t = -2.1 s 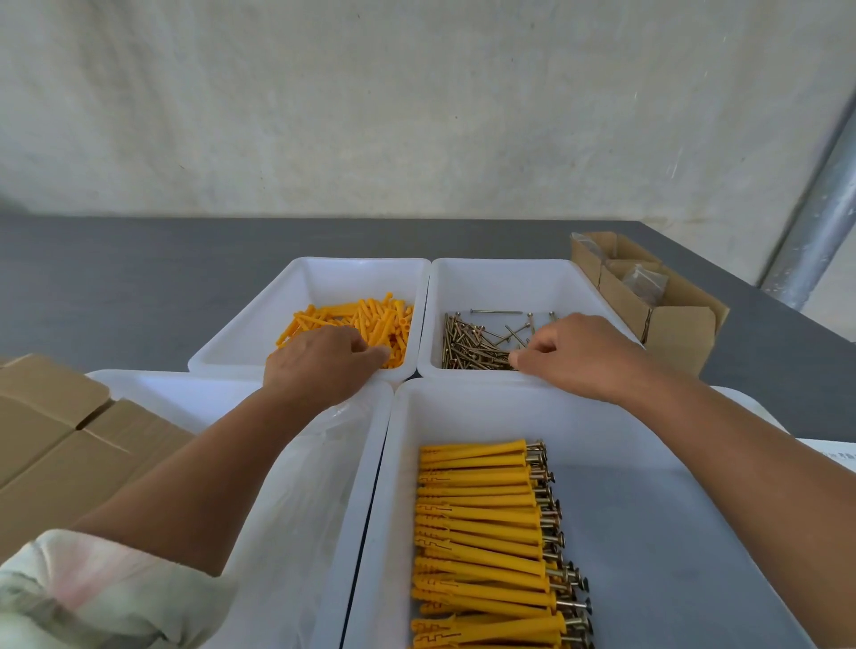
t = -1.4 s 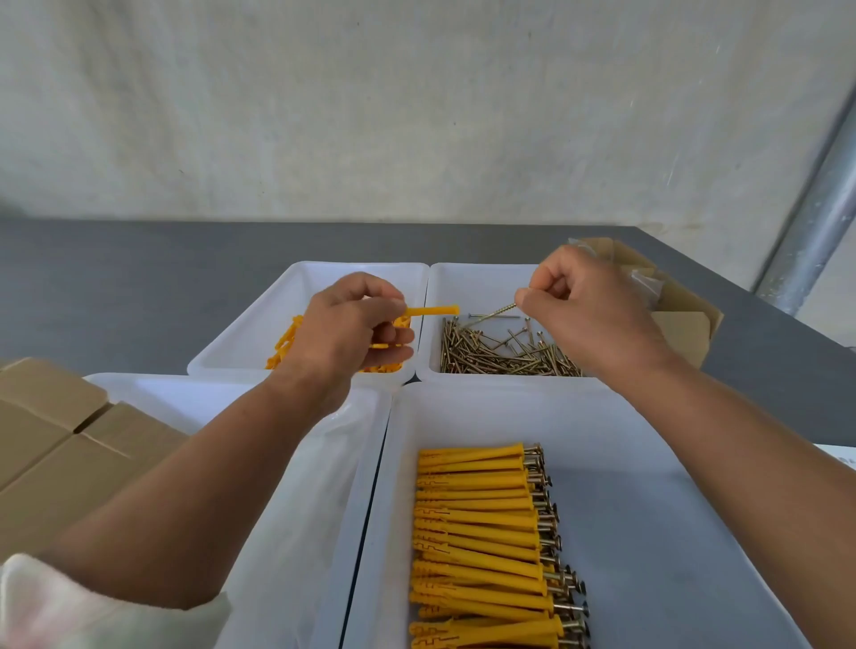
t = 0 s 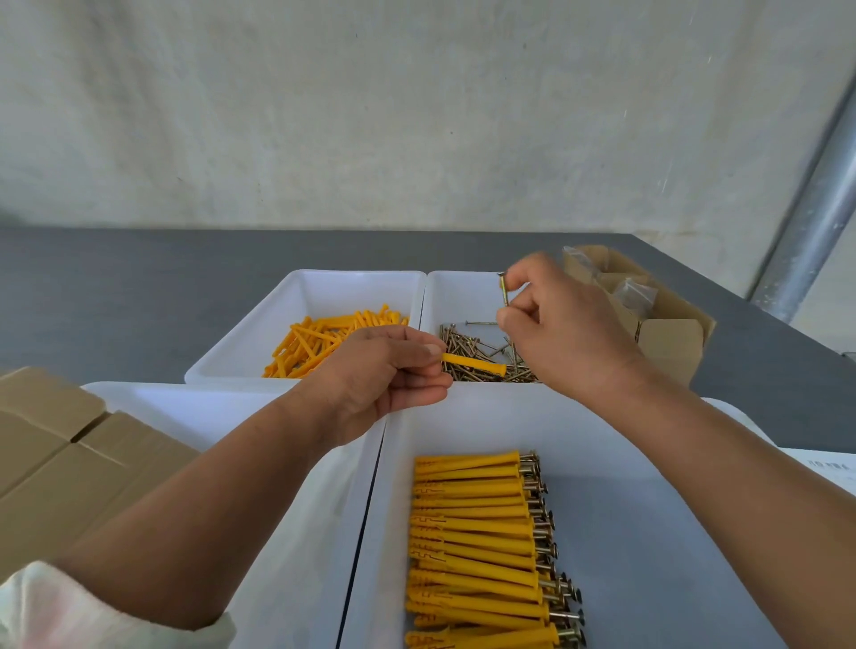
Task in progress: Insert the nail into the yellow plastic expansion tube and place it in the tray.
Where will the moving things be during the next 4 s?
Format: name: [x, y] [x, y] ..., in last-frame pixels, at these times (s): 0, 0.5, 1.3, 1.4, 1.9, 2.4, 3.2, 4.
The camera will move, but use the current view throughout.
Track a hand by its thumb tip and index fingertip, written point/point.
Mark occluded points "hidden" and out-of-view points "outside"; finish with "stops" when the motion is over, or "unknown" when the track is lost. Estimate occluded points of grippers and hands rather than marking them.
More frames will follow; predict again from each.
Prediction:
yellow plastic expansion tube: [463, 361] [451, 345] [446, 334] [447, 333] [449, 332] [458, 346] [467, 466] [503, 473]
metal nail: [506, 305] [528, 305] [518, 305] [519, 305] [510, 313] hidden hidden hidden
left hand: [436, 353]/[445, 351] [424, 346]/[435, 343] [423, 347]/[427, 340] [423, 347]/[427, 340] [424, 347]/[429, 339] [432, 355]/[434, 345] [447, 370]/[445, 364] [515, 527]/[500, 451]
right hand: [504, 304]/[502, 289] [527, 289]/[548, 256] [544, 285]/[531, 280] [543, 286]/[531, 278] [535, 295]/[526, 291] [504, 339]/[491, 339] [496, 441]/[502, 455] [498, 450]/[511, 456]

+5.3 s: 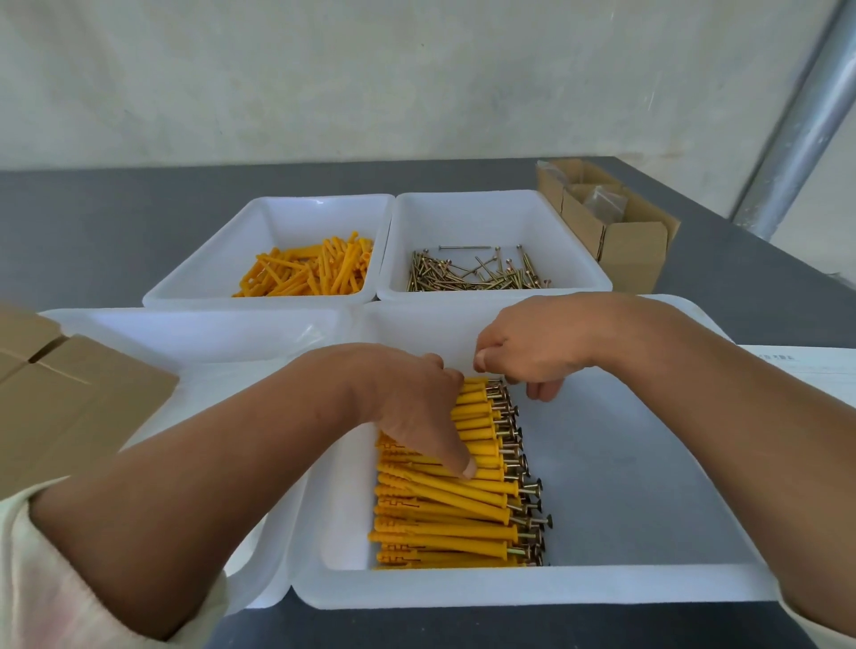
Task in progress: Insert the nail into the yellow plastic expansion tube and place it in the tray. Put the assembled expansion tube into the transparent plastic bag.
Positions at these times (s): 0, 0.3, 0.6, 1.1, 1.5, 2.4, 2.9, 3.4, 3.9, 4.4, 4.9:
transparent plastic bag: hidden hidden hidden hidden hidden [263, 443] [263, 443] [258, 438] [346, 375] [347, 325] [334, 315]
left hand: [485, 469]/[470, 388] [486, 467]/[468, 396] [470, 463]/[473, 372] [452, 494]/[433, 459] [474, 492]/[437, 471] [305, 351]/[262, 362] [268, 364]/[258, 376] [243, 354]/[255, 336] [363, 279]/[393, 262] [332, 256]/[320, 221] [274, 265]/[303, 226]
right hand: [478, 355]/[484, 368] [507, 383]/[497, 386] [513, 380]/[495, 382] [453, 386]/[455, 380] [439, 393]/[443, 387] [452, 351]/[447, 364] [449, 359]/[444, 369] [445, 365]/[440, 373] [398, 264]/[403, 315] [430, 269]/[429, 288] [403, 316]/[403, 335]

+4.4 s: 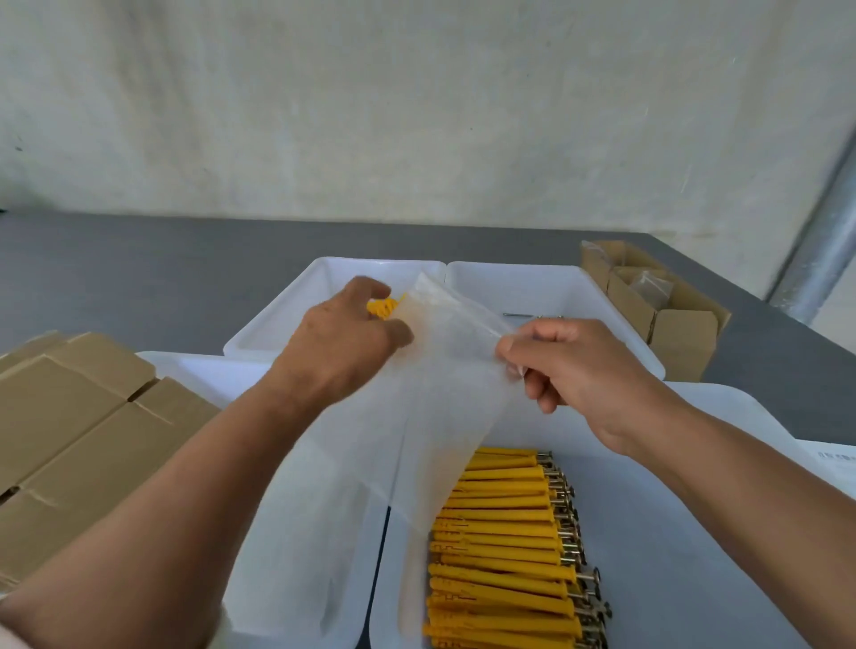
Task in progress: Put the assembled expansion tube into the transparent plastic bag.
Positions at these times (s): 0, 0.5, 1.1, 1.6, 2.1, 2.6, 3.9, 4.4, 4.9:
transparent plastic bag: [421, 395] [410, 384] [449, 426] [458, 416] [466, 391] [470, 398] [460, 387] [460, 386] [465, 391]
left hand: [408, 328]/[396, 294] [354, 331]/[381, 297] [451, 368]/[436, 353] [450, 372]/[446, 353] [517, 436]/[479, 301] [507, 469]/[483, 306] [503, 445]/[466, 327] [506, 442]/[473, 330] [505, 445]/[483, 337]
right hand: [498, 347]/[498, 365] [470, 389]/[472, 408] [456, 411]/[466, 422] [474, 398]/[475, 390] [484, 405]/[446, 372] [482, 409]/[451, 378] [457, 382]/[459, 395] [458, 375]/[461, 390] [467, 379]/[459, 366]

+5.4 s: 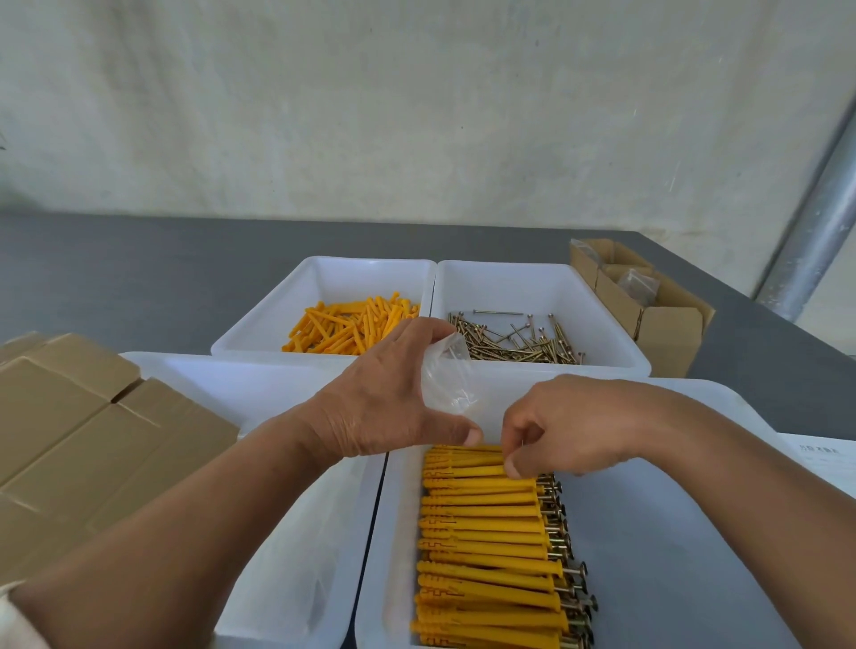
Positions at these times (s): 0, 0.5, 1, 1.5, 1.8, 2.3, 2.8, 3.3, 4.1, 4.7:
transparent plastic bag: [448, 380] [447, 378] [445, 375] [445, 376] [444, 378] [439, 362] [444, 365] [451, 377] [440, 362] [441, 363]
bunch of yellow tubes with nails: hidden [476, 473] [476, 472] [477, 468] [480, 462] [513, 361] [470, 364] hidden hidden hidden
left hand: [482, 433]/[460, 328] [481, 431]/[458, 324] [481, 429]/[456, 324] [479, 429]/[455, 325] [479, 430]/[455, 327] [479, 418]/[451, 321] [485, 428]/[461, 316] [494, 436]/[475, 322] [482, 416]/[455, 310] [480, 413]/[456, 312]
right hand: [498, 469]/[502, 466] [515, 488]/[504, 464] [510, 486]/[498, 463] [501, 472]/[492, 459] [509, 462]/[495, 452] [531, 344]/[523, 341] [497, 355]/[492, 353] [446, 365]/[441, 376] [514, 442]/[498, 438] [506, 456]/[500, 454]

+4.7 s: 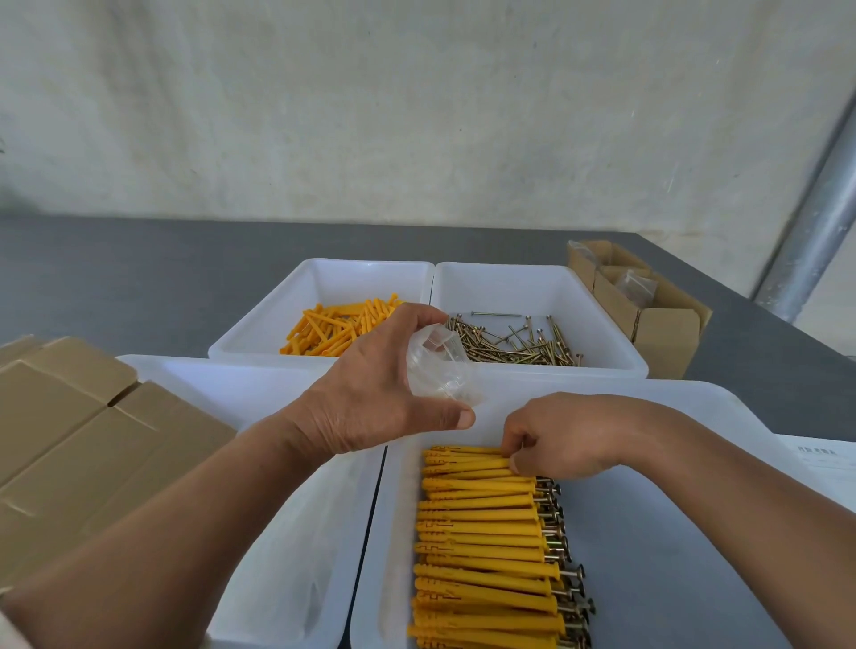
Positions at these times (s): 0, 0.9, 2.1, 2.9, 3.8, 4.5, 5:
bunch of yellow tubes with nails: [473, 467] [474, 465] [471, 448] [514, 326] [445, 392] hidden hidden
left hand: [476, 416]/[453, 314] [478, 422]/[453, 319] [478, 421]/[454, 321] [473, 405]/[442, 312] [495, 431]/[474, 326] [486, 418]/[462, 321] [484, 413]/[454, 317]
right hand: [504, 459]/[497, 457] [507, 463]/[492, 459] [489, 445]/[477, 434] [547, 312]/[543, 311] [451, 357]/[430, 377] [516, 341]/[483, 367] [494, 491]/[497, 465]

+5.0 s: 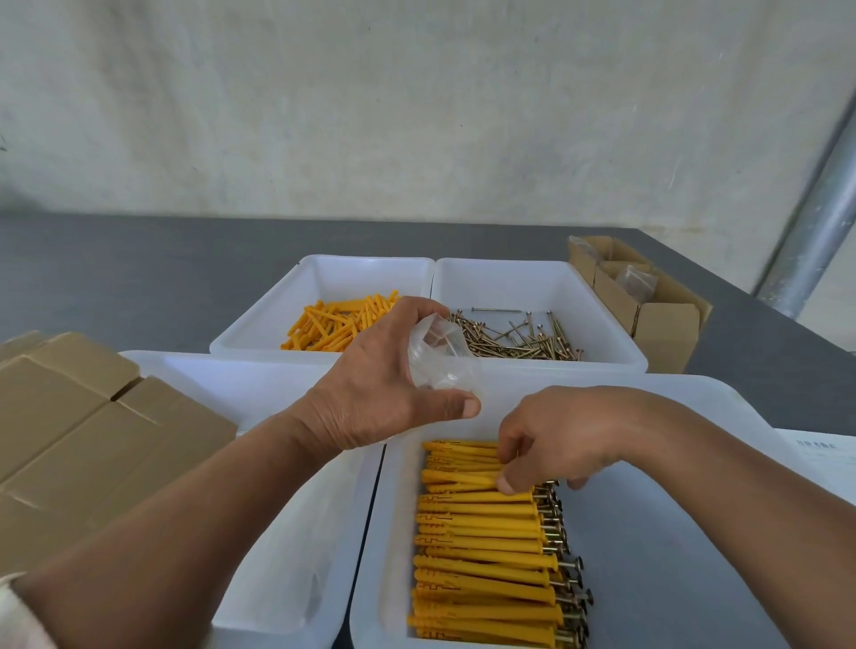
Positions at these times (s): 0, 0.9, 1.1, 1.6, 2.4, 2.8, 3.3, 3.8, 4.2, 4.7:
bunch of yellow tubes with nails: [468, 475] [471, 476] [471, 475] [473, 466] [469, 448] [511, 378] [483, 330] [447, 350] hidden hidden
right hand: [493, 484]/[496, 459] [492, 482]/[499, 466] [495, 486]/[502, 472] [494, 480]/[485, 459] [482, 442]/[477, 430] [527, 349]/[520, 346] [503, 314]/[498, 307] [452, 353]/[437, 332] [444, 367]/[417, 354] [505, 372]/[470, 387]

